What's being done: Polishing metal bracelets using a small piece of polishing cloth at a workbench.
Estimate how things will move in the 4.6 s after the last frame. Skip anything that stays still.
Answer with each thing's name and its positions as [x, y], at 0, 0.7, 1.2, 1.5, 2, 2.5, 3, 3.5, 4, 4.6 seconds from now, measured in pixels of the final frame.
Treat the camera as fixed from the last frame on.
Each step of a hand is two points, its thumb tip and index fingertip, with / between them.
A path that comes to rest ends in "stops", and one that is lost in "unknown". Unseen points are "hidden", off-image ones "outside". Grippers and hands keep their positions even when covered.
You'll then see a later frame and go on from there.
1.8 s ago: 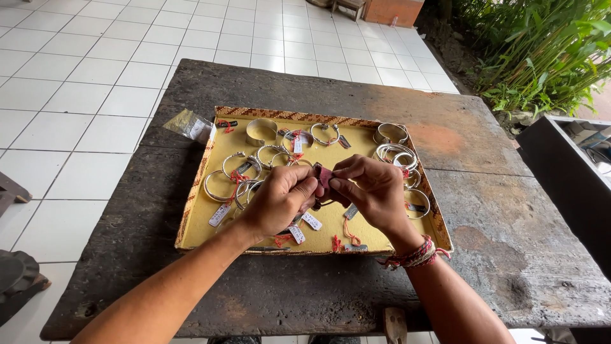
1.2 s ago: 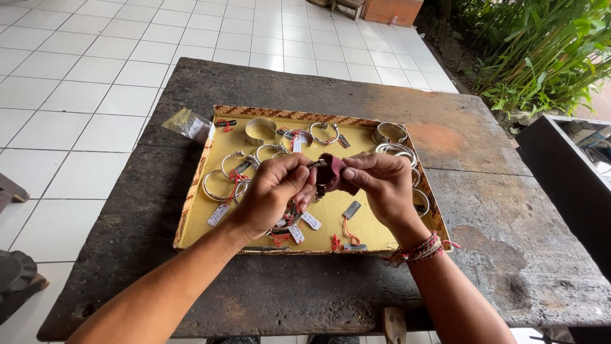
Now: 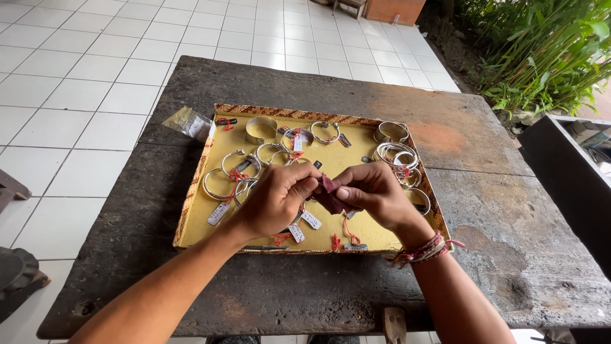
silver bracelet with tags: [316, 182] [323, 169] [325, 167] [325, 169] [326, 172] [326, 171] [328, 172] [327, 172] [331, 157] [325, 168]
maroon polishing cloth: [330, 195] [329, 178] [333, 174] [332, 175] [343, 163] [344, 161] [332, 175] [331, 176] [339, 160] [351, 157]
left hand: [320, 177]/[321, 197] [302, 163]/[317, 175] [303, 163]/[318, 171] [304, 167]/[316, 175] [303, 169]/[314, 175] [304, 170]/[313, 175] [306, 172]/[317, 175] [308, 172]/[316, 176] [318, 169]/[315, 142] [327, 185]/[331, 194]
right hand: [332, 192]/[330, 196] [336, 192]/[333, 185] [340, 180]/[337, 174] [337, 182]/[336, 178] [348, 173]/[346, 172] [346, 177]/[344, 168] [332, 186]/[334, 182] [325, 187]/[328, 186] [342, 168]/[344, 172] [355, 147]/[349, 154]

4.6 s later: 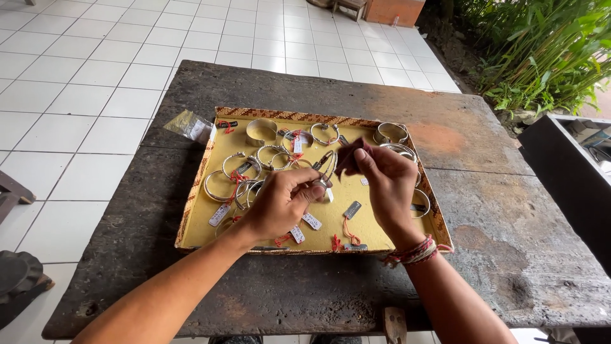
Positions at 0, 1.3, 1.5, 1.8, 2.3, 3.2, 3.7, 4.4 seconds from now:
silver bracelet with tags: [325, 169] [314, 168] [308, 168] [315, 171] hidden hidden [311, 168] [317, 169]
maroon polishing cloth: [349, 158] [322, 168] [311, 171] [323, 171] [327, 137] [326, 132] [316, 165] [320, 164]
left hand: [326, 186]/[330, 195] [315, 173]/[318, 191] [316, 174]/[318, 191] [322, 173]/[323, 183] [311, 179]/[314, 177] [308, 177]/[314, 171] [312, 168]/[317, 169] [318, 170]/[328, 171]
right hand: [354, 148]/[348, 155] [329, 186]/[321, 149] [314, 207]/[307, 165] [330, 180]/[320, 158] [326, 178]/[313, 156] [330, 171]/[317, 158] [318, 187]/[312, 155] [320, 191]/[320, 152]

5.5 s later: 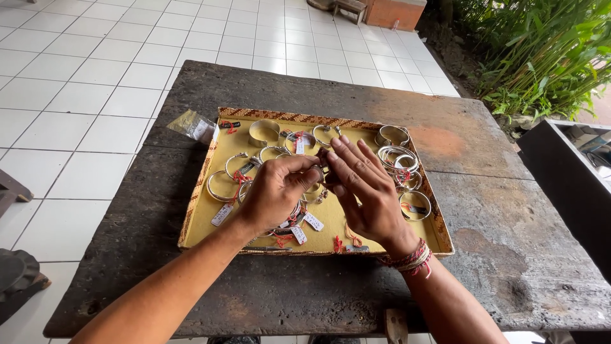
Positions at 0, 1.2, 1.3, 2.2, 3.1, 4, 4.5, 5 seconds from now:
silver bracelet with tags: [323, 168] [325, 188] [330, 188] [323, 163] [324, 170] [323, 175] [337, 176] [329, 185]
maroon polishing cloth: [327, 164] [338, 196] [341, 196] [341, 156] [337, 153] [339, 169] [345, 165] [341, 182]
left hand: [322, 168]/[328, 170] [325, 187]/[329, 192] [324, 187]/[328, 193] [317, 174]/[324, 172] [317, 172]/[327, 173] [321, 175]/[328, 177] [326, 178]/[336, 177] [325, 185]/[334, 187]
right hand: [336, 188]/[327, 154] [328, 195]/[328, 196] [338, 191]/[336, 193] [326, 176]/[320, 173] [345, 179]/[338, 170] [348, 179]/[337, 173] [356, 165]/[356, 165] [347, 182]/[347, 176]

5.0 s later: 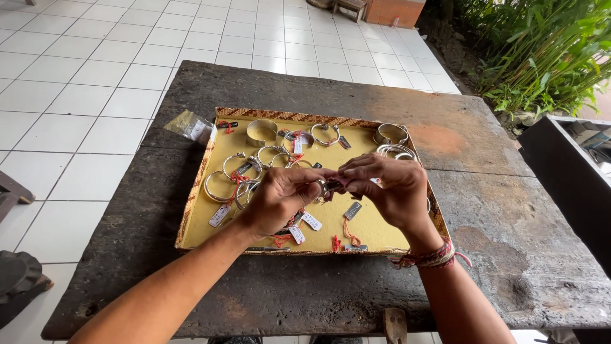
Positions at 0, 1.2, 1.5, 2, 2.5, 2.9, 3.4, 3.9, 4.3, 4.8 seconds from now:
left hand: [322, 186]/[331, 188] [325, 188]/[336, 193] [314, 185]/[324, 191] [303, 179]/[313, 188] [317, 184]/[325, 192] [325, 185]/[328, 197] [311, 180]/[316, 186] [313, 184]/[315, 193] stops
right hand: [344, 183]/[344, 177] [333, 192]/[330, 198] [347, 185]/[348, 182] [350, 184]/[356, 165] [335, 192]/[338, 184] [328, 194]/[331, 188] [344, 185]/[345, 172] stops

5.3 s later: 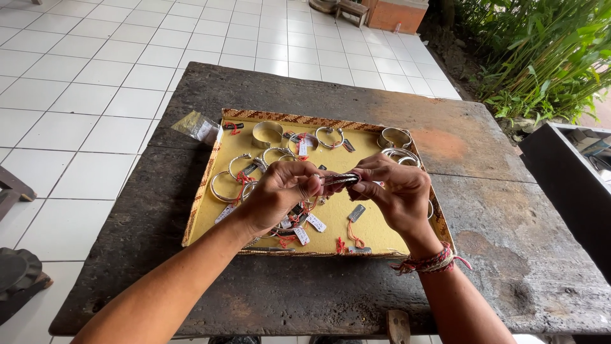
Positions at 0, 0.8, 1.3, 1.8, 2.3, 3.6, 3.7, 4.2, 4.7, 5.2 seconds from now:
silver bracelet with tags: [338, 179] [327, 188] [332, 175] [330, 174] [327, 188] [338, 172] [337, 172] [331, 183] [338, 175] [333, 182]
maroon polishing cloth: [347, 182] [334, 188] [345, 179] [344, 179] [335, 188] [341, 178] [341, 177] [335, 175] [343, 174] [336, 179]
left hand: [319, 179]/[320, 188] [324, 181]/[331, 188] [312, 170]/[325, 180] [310, 167]/[318, 180] [324, 187]/[334, 194] [318, 169]/[325, 182] [318, 170]/[324, 182] [324, 178]/[335, 185] [319, 178]/[326, 184] [325, 181]/[335, 186]
right hand: [349, 186]/[350, 176] [336, 191]/[340, 186] [348, 188]/[350, 174] [350, 185]/[352, 173] [334, 195]/[336, 188] [346, 182]/[348, 170] [347, 181]/[348, 171] [342, 185]/[344, 179] [350, 179]/[350, 173] [343, 184]/[344, 181]

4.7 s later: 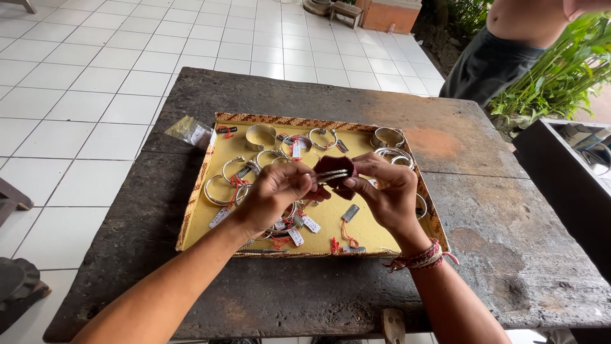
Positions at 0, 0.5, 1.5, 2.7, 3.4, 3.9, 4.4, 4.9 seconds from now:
silver bracelet with tags: [330, 176] [325, 183] [327, 178] [325, 172] [329, 169] [318, 181] [326, 170] [330, 170]
left hand: [312, 179]/[319, 185] [317, 181]/[327, 186] [313, 173]/[327, 182] [306, 172]/[319, 181] [312, 172]/[318, 185] [318, 182]/[325, 189] [305, 171]/[311, 185] [320, 184]/[318, 197]

